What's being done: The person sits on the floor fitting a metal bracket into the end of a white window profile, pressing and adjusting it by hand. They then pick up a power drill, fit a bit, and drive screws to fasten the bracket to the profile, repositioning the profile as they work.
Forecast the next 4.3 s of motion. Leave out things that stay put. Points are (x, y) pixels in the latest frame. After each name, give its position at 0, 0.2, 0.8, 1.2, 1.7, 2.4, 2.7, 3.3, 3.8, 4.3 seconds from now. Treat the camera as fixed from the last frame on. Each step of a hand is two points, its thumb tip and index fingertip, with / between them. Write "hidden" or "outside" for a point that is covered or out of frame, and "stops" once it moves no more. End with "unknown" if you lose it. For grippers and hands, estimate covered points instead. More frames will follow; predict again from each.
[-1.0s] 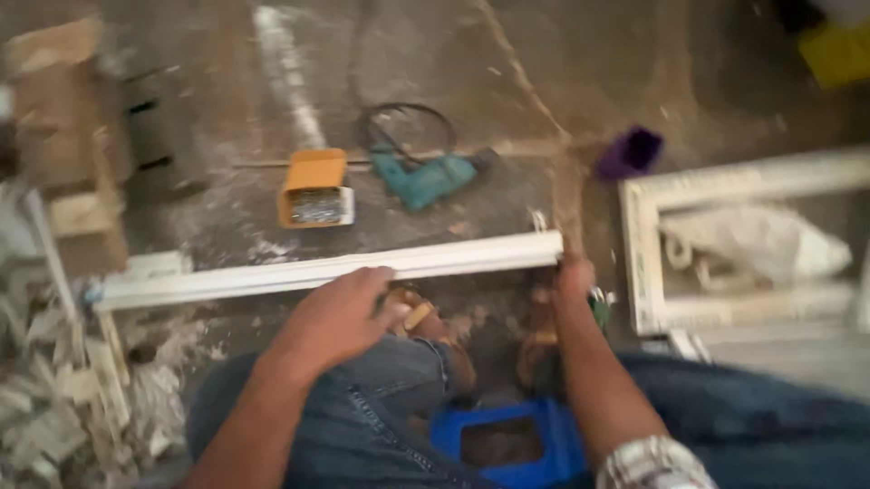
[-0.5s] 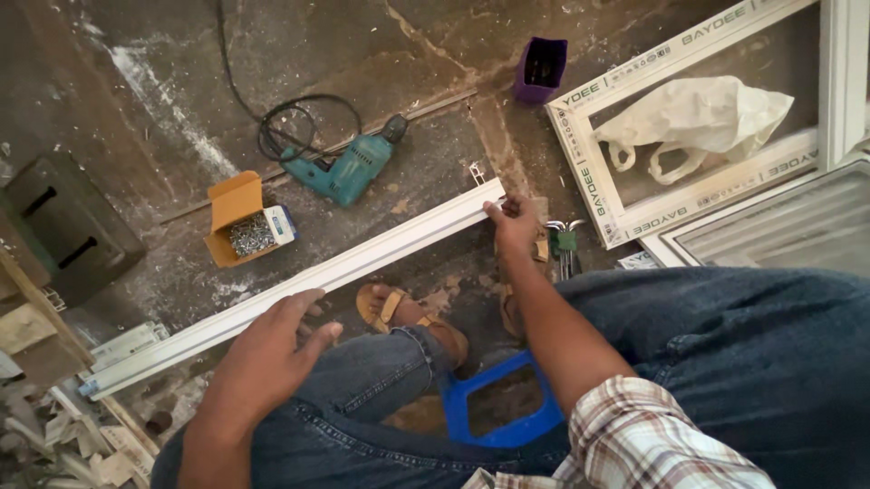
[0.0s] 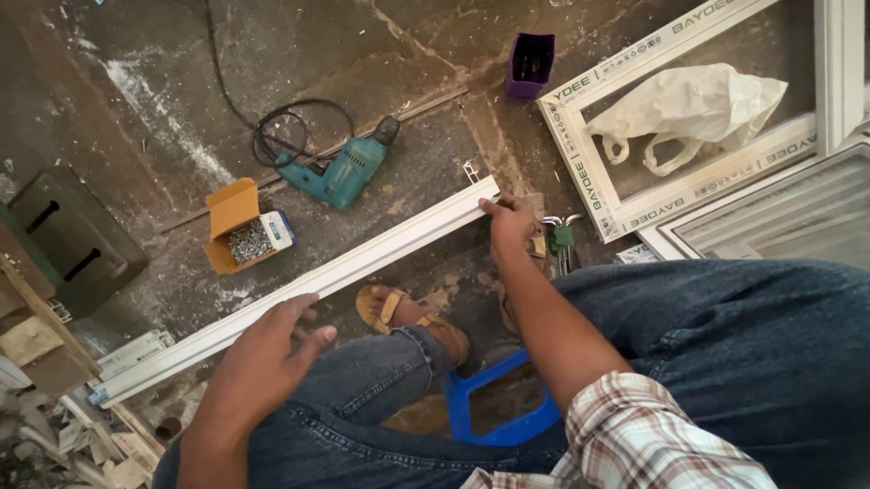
left hand: (328, 330)/(310, 299) (329, 331)/(310, 296) (335, 332)/(316, 298) (333, 330)/(312, 298) (328, 339)/(305, 311) (302, 362)/(281, 313) (303, 371)/(285, 347) (299, 352)/(284, 320) (319, 335)/(306, 296) (319, 327)/(304, 306)
right hand: (477, 194)/(492, 184) (480, 192)/(493, 188) (484, 181)/(494, 181) (481, 178)/(492, 182) (482, 167)/(485, 166) (440, 180)/(450, 181) (426, 179)/(440, 167) (406, 126)/(397, 85) (411, 116)/(408, 88) (426, 103)/(423, 89)

